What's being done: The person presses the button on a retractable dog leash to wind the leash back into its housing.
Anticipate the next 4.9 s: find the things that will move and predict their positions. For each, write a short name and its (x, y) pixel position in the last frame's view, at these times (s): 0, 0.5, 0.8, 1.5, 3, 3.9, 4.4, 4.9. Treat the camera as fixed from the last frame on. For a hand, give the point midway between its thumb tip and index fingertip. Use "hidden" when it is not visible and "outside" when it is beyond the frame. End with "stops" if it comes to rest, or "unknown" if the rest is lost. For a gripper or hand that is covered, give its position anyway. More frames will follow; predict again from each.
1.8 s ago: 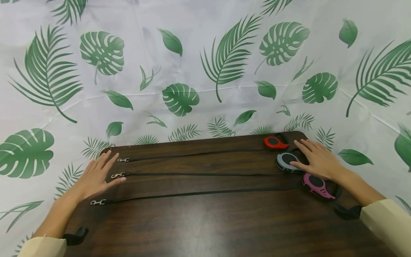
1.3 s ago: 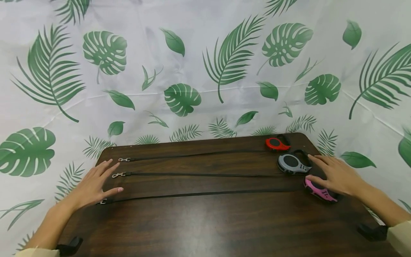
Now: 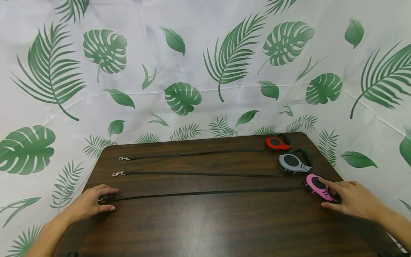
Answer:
pink retractable dog leash: (319, 186) (319, 185) (319, 185) (321, 185) (321, 174) (326, 172) (326, 170) (326, 169)
left hand: (120, 200) (117, 201) (115, 200) (114, 201) (117, 190) (114, 185) (112, 184) (110, 184)
right hand: (321, 193) (320, 193) (321, 193) (323, 191) (327, 171) (333, 163) unknown

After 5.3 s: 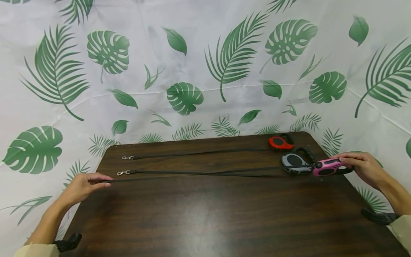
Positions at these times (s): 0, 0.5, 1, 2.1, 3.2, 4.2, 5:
pink retractable dog leash: (328, 168) (327, 166) (325, 165) (315, 163) (302, 165) (287, 165) (280, 164)
left hand: (113, 183) (113, 181) (113, 180) (118, 180) (125, 178) (134, 177) (139, 177)
right hand: (337, 159) (336, 159) (333, 158) (321, 158) (308, 159) (294, 159) (286, 158)

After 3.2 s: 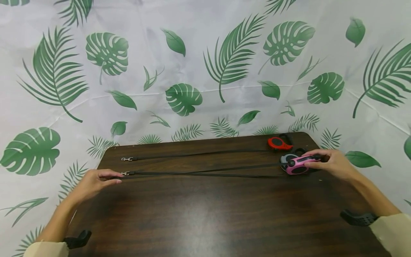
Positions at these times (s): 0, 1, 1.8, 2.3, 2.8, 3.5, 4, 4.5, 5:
pink retractable dog leash: (301, 165) (286, 165) (279, 164) (272, 165) (265, 167) (256, 168) (251, 169) (244, 170) (238, 172)
left hand: (124, 180) (133, 179) (138, 178) (145, 177) (149, 176) (153, 177) (156, 178) (162, 178) (167, 179)
right hand: (306, 159) (292, 159) (284, 159) (278, 159) (272, 160) (263, 162) (257, 163) (250, 165) (244, 166)

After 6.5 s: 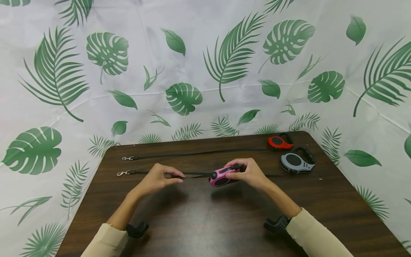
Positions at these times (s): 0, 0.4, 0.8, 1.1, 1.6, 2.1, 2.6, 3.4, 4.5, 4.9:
pink retractable dog leash: (222, 177) (219, 178) (216, 179) (214, 180) (212, 181) (211, 182) (210, 182) (207, 186) (208, 194) (208, 196)
left hand: (185, 179) (190, 181) (195, 182) (197, 182) (200, 181) (202, 183) (204, 185) (203, 186) (205, 187) (205, 191)
right hand: (228, 171) (225, 172) (222, 174) (220, 174) (217, 176) (215, 178) (215, 179) (211, 180) (213, 182) (214, 184)

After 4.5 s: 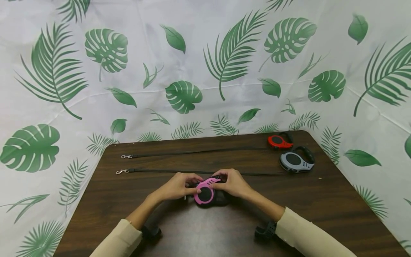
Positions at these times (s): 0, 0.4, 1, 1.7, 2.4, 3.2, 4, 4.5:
left hand: (205, 186) (205, 190) (205, 192) (201, 190) (180, 182) (149, 171) (135, 169) (137, 169)
right hand: (213, 181) (213, 183) (214, 185) (218, 183) (235, 177) (268, 165) (295, 162) (302, 165)

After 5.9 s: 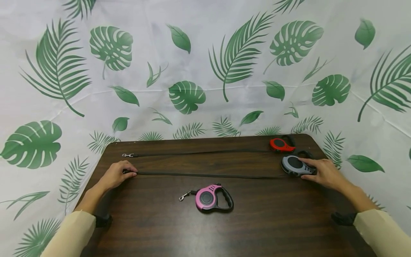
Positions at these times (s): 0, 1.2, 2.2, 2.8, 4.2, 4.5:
left hand: (139, 173) (135, 173) (134, 172) (131, 171) (123, 168) (122, 167)
right hand: (301, 168) (302, 165) (305, 160) (308, 157) (315, 152) (315, 152)

